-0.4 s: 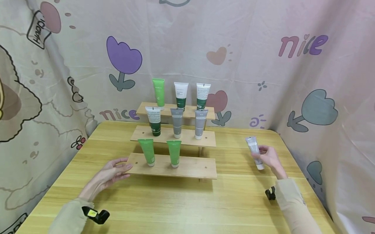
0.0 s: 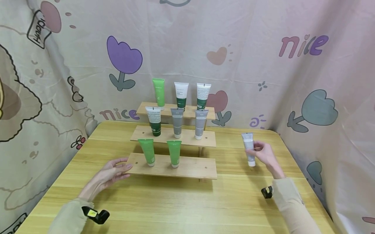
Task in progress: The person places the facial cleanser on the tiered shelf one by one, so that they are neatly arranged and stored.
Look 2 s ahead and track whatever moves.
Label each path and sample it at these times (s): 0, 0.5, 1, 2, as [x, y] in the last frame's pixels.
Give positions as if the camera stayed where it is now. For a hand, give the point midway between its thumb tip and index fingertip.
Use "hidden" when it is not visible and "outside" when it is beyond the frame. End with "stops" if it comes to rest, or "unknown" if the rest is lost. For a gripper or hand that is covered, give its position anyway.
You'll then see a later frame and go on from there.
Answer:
gray facial cleanser tube: [249, 149] [240, 145] [230, 145] [205, 151]
right hand: [245, 148] [236, 144] [224, 145] [199, 151]

